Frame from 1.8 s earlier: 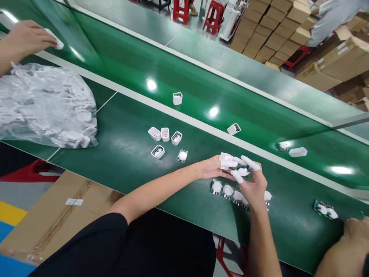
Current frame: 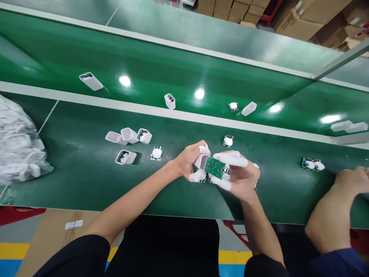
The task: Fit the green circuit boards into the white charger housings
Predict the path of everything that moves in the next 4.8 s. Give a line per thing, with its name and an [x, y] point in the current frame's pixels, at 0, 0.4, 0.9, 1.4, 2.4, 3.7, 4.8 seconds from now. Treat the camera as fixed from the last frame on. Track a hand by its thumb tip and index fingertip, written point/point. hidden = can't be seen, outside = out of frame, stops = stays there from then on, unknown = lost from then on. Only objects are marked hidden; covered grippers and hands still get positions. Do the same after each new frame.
white charger housing: [202, 161] [201, 163] [201, 164] [202, 163] [185, 134] hidden [196, 99]
white charger housing: [249, 109] [249, 109] [249, 109] [249, 109] [249, 109] [249, 109] [159, 78]
left hand: [206, 175]/[206, 160] [206, 176]/[206, 161] [206, 177]/[203, 162] [206, 180]/[205, 163] [184, 119]/[190, 130] unknown
right hand: [209, 180]/[222, 161] [210, 180]/[220, 157] [234, 168]/[239, 148] [204, 176]/[215, 157] [228, 156]/[229, 145] [223, 156]/[221, 151] [224, 146]/[224, 139]

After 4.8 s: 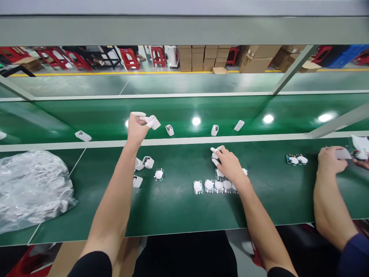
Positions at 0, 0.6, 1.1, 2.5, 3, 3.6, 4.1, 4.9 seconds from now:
white charger housing: [153, 122] [192, 161] [194, 162] [191, 163] stops
green circuit board: [216, 154] [219, 153] [202, 159] [198, 164] [198, 163] stops
left hand: [156, 123]/[146, 117] [201, 165]/[196, 157] [203, 172]/[200, 158] [203, 173]/[201, 159] [202, 171]/[200, 159] [202, 168]/[198, 157] stops
right hand: [215, 158]/[213, 153] [213, 153]/[214, 152] [205, 170]/[207, 154] [203, 175]/[202, 159] [202, 173]/[200, 157] [205, 170]/[199, 161] [202, 170]/[197, 165] [203, 167]/[199, 158]

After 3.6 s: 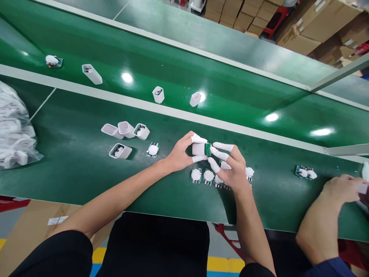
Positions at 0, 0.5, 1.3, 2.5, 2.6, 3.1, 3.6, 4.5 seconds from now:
white charger housing: [199, 149] [200, 150] [200, 149] hidden hidden hidden outside hidden
white charger housing: [196, 99] [196, 99] [196, 99] [196, 99] [196, 99] hidden hidden [188, 129]
green circuit board: [54, 62] [54, 62] [54, 62] [54, 62] [54, 62] outside hidden hidden
left hand: [208, 159]/[207, 143] [207, 158]/[207, 144] [205, 156]/[206, 144] [126, 63]/[170, 106] unknown

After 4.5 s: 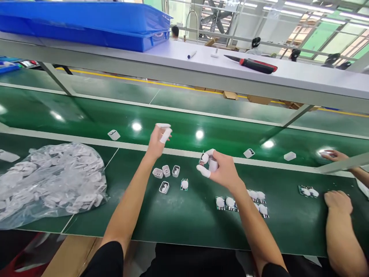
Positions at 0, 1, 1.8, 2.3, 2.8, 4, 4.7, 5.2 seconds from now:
white charger housing: [213, 165] [190, 162] [194, 163] [198, 162] [198, 175] [197, 171] [199, 168] [200, 160]
green circuit board: [204, 159] [215, 149] [210, 150] [225, 149] [218, 160] [213, 160] [210, 155] [209, 152]
left hand: [173, 133]/[171, 129] [209, 160]/[208, 144] [213, 167]/[204, 156] [207, 165]/[203, 152] [199, 161]/[209, 164] [202, 162]/[208, 162] [203, 157]/[208, 160] [206, 145]/[211, 156]
right hand: [198, 165]/[205, 164] [217, 147]/[211, 160] [207, 163]/[207, 148] [227, 160]/[231, 147] [216, 185]/[223, 159] [208, 182]/[218, 159] [202, 172]/[213, 150] [202, 164]/[206, 155]

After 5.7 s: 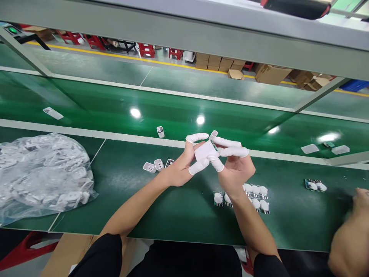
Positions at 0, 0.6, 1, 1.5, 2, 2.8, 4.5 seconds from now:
white charger housing: [205, 152] [202, 153] [182, 138] [168, 126] [163, 128] [103, 128] [103, 128]
white charger housing: [214, 135] [214, 135] [214, 135] [214, 135] [214, 135] [183, 128] hidden
green circuit board: [179, 180] [179, 180] [179, 180] [179, 180] [179, 180] hidden [322, 196]
left hand: [209, 163]/[210, 139] [209, 155]/[214, 146] [185, 126]/[187, 132] [174, 126]/[170, 123] [172, 129]/[166, 122] [174, 118]/[173, 115] unknown
right hand: [209, 156]/[220, 154] [210, 147]/[211, 149] [242, 136]/[228, 135] [246, 138]/[231, 138] [268, 138]/[248, 139] [181, 172]/[187, 171] [230, 188]/[234, 156]

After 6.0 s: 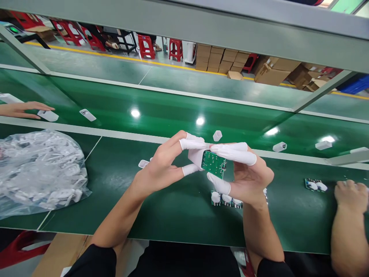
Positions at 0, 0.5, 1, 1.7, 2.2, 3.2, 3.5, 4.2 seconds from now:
white charger housing: [197, 157] [201, 156] [180, 139] [190, 144] [194, 146] [123, 186] [135, 186] [135, 184]
white charger housing: [217, 135] [217, 135] [217, 135] [217, 135] [217, 135] [217, 135] [217, 135] [116, 133]
green circuit board: [213, 163] [205, 156] hidden hidden hidden hidden hidden hidden
left hand: [201, 165]/[210, 146] [203, 165]/[208, 146] [181, 127]/[177, 131] unknown
right hand: [209, 174]/[221, 153] [204, 170]/[217, 149] [215, 167]/[225, 152] [219, 164]/[222, 155] [221, 160]/[222, 152] [167, 171]/[168, 159] [165, 167]/[165, 155] [137, 122]/[147, 127]

